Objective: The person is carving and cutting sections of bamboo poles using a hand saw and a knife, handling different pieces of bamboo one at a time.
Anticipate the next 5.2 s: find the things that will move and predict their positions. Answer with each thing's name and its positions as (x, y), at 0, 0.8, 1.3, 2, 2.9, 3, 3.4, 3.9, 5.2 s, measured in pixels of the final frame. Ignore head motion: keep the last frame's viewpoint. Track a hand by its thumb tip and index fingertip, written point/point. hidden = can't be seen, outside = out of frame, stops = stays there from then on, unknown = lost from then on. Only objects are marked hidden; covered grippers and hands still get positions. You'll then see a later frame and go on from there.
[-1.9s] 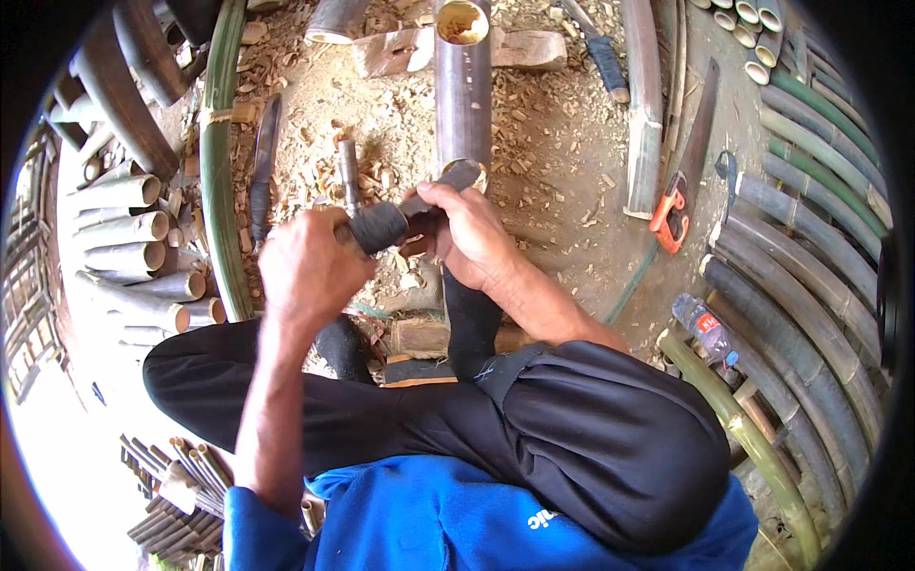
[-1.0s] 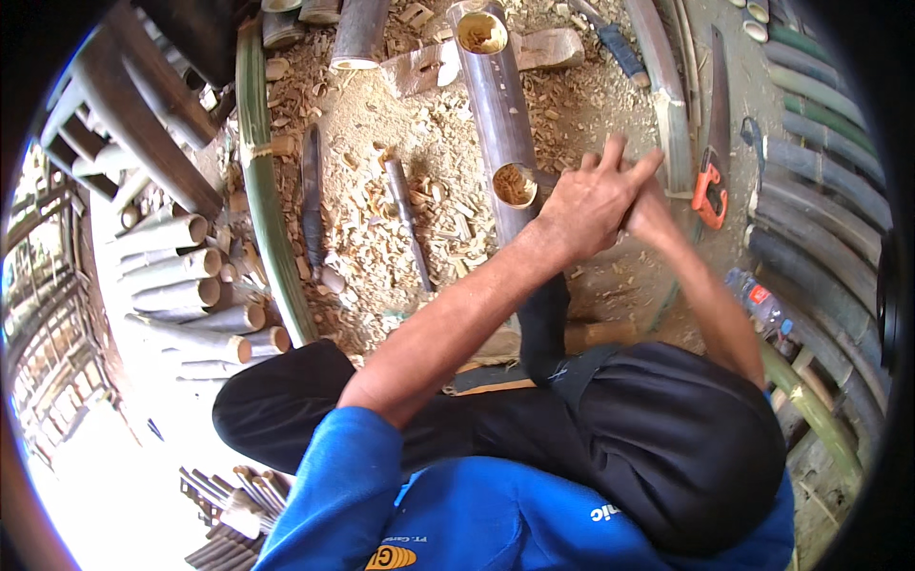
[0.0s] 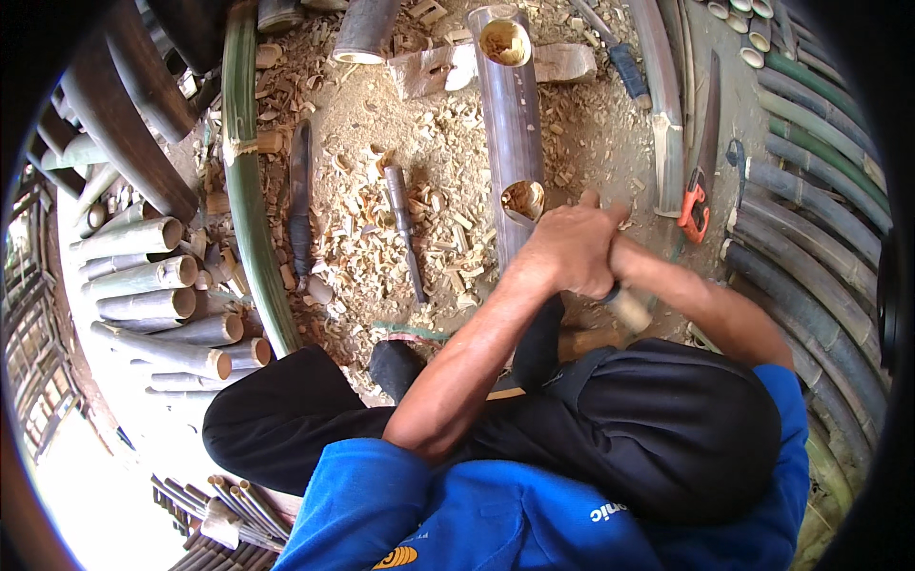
curved knife with black-wrapped handle: (606, 290) (563, 207) (554, 221) (583, 290) (598, 221) stops
metal chisel: (405, 230) (405, 230) (405, 230) (405, 230) (372, 306) (355, 359) (416, 549) (353, 328) (432, 203)
frayed wooden club mallet: (589, 343) (589, 343) (589, 343) (589, 343) hidden hidden hidden hidden (683, 300)
left hand: (597, 275)/(614, 204) (622, 241)/(641, 152) (608, 230)/(610, 143) (567, 220)/(571, 145) (349, 261)/(370, 251) (342, 337)/(371, 326) outside (300, 248)/(348, 221) (390, 153)/(409, 140)
right hand: (544, 247)/(536, 231) (605, 217)/(600, 195) (591, 226)/(570, 194) (556, 254)/(557, 252) (527, 253)/(520, 253) (507, 278)/(505, 278) (512, 305)/(514, 297) (592, 343)/(597, 327) (685, 333)/(660, 257)

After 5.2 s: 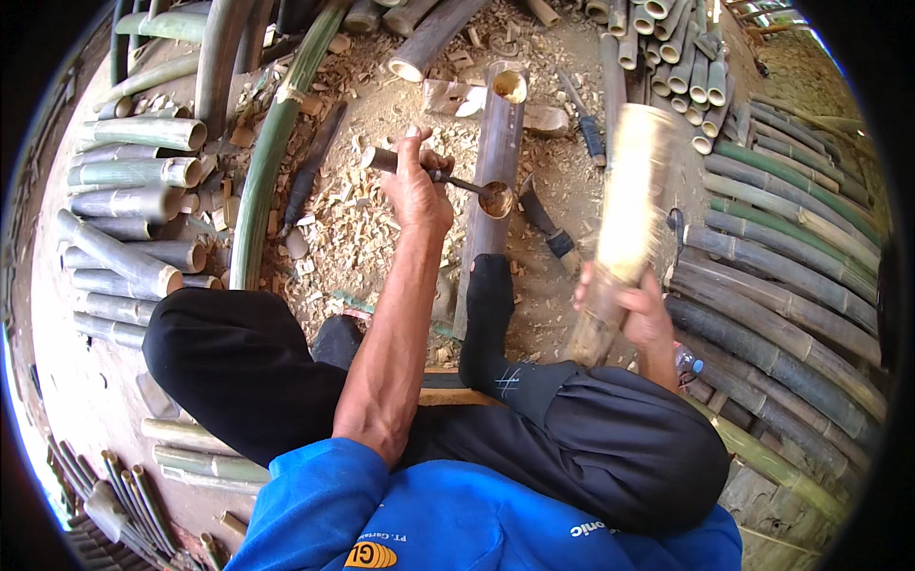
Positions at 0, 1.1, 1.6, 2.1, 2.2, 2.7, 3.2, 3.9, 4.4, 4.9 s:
metal chisel: (429, 174) hidden (460, 194) (456, 191) (466, 195) (507, 210) (538, 224) (563, 192) (561, 164) (554, 158)
frayed wooden club mallet: (623, 228) (465, 140) (466, 136) (444, 128) (474, 186) (540, 160) (685, 288) (632, 239) (648, 209) (631, 194)
left hand: (411, 128)/(422, 131) (468, 145)/(462, 140) (466, 173)/(469, 186) (455, 166)/(458, 171) (457, 166)/(461, 158) (556, 201)/(543, 187) (569, 242)/(561, 236) (566, 209)/(561, 202) (585, 188)/(563, 191) (556, 155)/(542, 160)
right hand: (630, 291)/(603, 244) (545, 192)/(460, 117) (560, 189)/(488, 100) (537, 194)/(469, 108) (545, 193)/(479, 140) (591, 227)/(557, 143) (650, 324)/(692, 296) (595, 296)/(645, 246) (622, 248)/(671, 203) (598, 249)/(643, 175)

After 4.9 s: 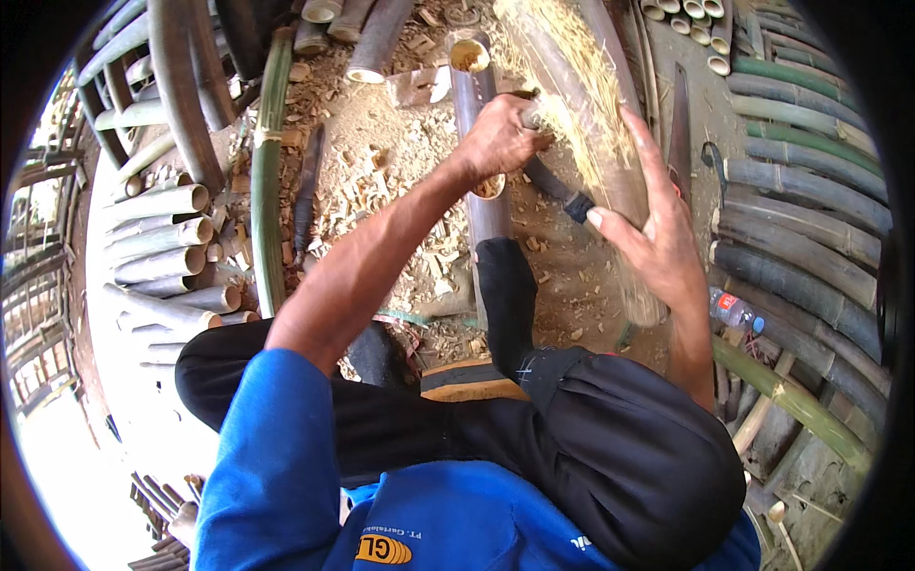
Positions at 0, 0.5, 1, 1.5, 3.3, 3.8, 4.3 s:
metal chisel: (526, 120) (380, 240) stops
frayed wooden club mallet: (598, 143) (474, 183) (447, 222) (536, 142) (536, 184) stops
green bamboo pole: (267, 164) (267, 164) (273, 123) outside (566, 47) (554, 45) (532, 67)
left hand: (539, 114)/(529, 122) (336, 161)/(319, 160) (287, 181)/(251, 173) (418, 45)/outside (585, 154)/(578, 64) (592, 145)/(585, 47) (576, 155)/(553, 61)
right hand: (597, 215)/(628, 113) (466, 236)/(474, 176) (435, 255)/(435, 226) (527, 199)/(555, 153) (501, 148)/(505, 108) unknown

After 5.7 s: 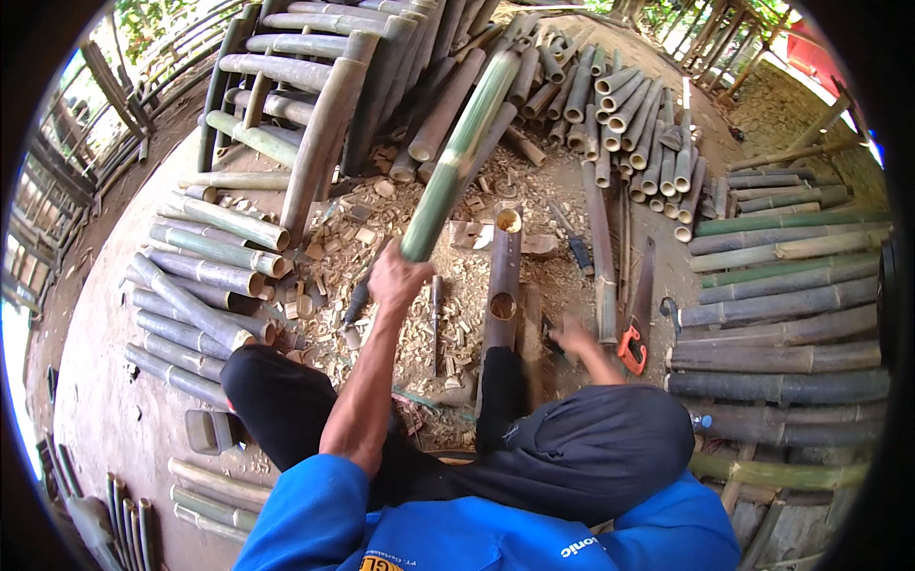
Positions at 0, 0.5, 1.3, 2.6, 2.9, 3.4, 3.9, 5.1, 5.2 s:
curved knife with black-wrapped handle: (552, 338) (560, 321) (515, 279) (552, 349) (493, 343) (486, 321) (508, 329) hidden hidden
green bamboo pole: (452, 168) (393, 251) stops
left hand: (434, 270)/(411, 246) (483, 276)/(472, 232) (560, 315)/(577, 275) (546, 367)/(580, 313) (512, 364)/(551, 340) (446, 366)/(446, 345) (482, 378)/(466, 366) (499, 304)/(494, 303) (499, 314)/(493, 310)
right hand: (555, 329)/(568, 310) (561, 348)/(569, 346) (564, 306)/(572, 298) (531, 377)/(529, 354) (497, 352)/(499, 340) (501, 337)/(479, 343) (508, 331)/(494, 342) (515, 304)/(500, 301) (518, 308)/(499, 304)

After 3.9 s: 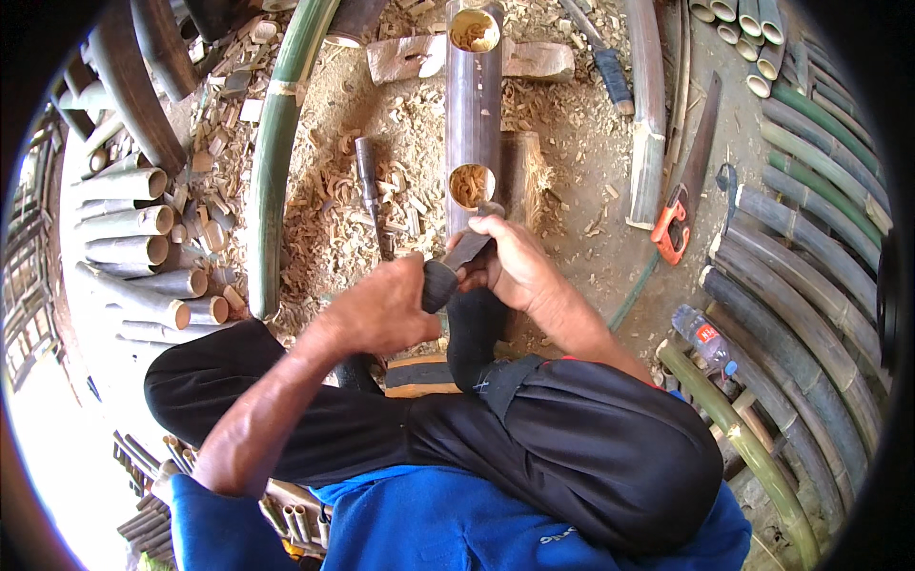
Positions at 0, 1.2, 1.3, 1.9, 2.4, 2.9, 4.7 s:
curved knife with black-wrapped handle: (460, 254) hidden hidden (503, 179) (488, 205) (530, 301) (553, 385)
green bamboo pole: (274, 136) (274, 136) (274, 136) (274, 136) (274, 136) (274, 136) (707, 407)
left hand: (430, 319)/(411, 289) (438, 217)/(429, 217) (443, 228)/(431, 224) (556, 216)/(619, 161) (559, 195)/(539, 99) (504, 286)/(584, 208) (704, 328)/(764, 101)
right hand: (478, 217)/(456, 234) (484, 180)/(456, 178) (489, 185)/(455, 182) (565, 193)/(570, 174) (549, 187)/(540, 166) (500, 257)/(509, 219) (484, 192)/(485, 137)

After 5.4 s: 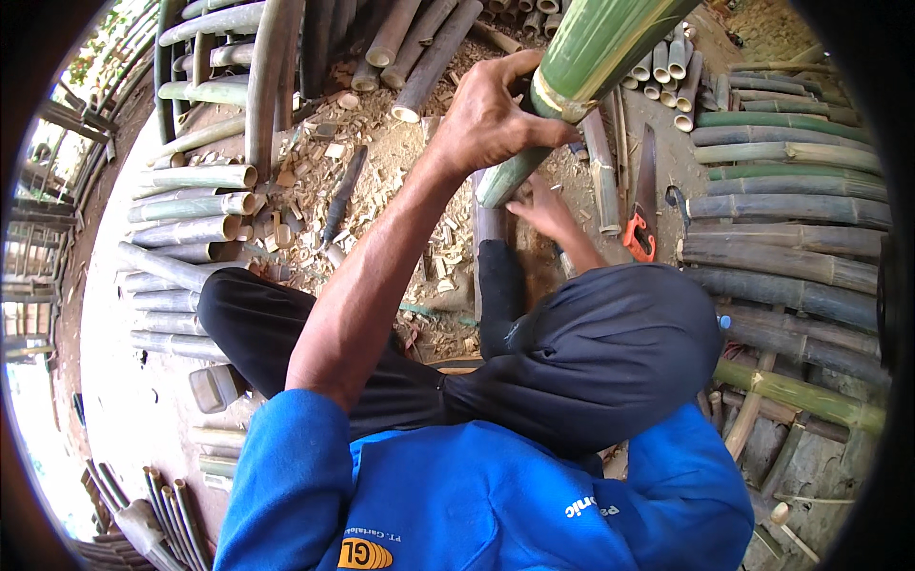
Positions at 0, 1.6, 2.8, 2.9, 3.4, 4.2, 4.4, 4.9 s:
frayed wooden club mallet: (538, 264) hidden hidden hidden hidden (745, 82) (559, 226) hidden
green bamboo pole: (560, 100) (580, 61) (550, 60) (553, 59) (569, 49) (392, 55) (341, 97) (573, 60)
left hand: (579, 138)/(572, 79) (590, 109)/(587, 63) (581, 96)/(568, 32) (579, 112)/(566, 47) (583, 105)/(569, 48) (449, 82)/(424, 53) (393, 84)/(370, 82) (573, 119)/(545, 61)

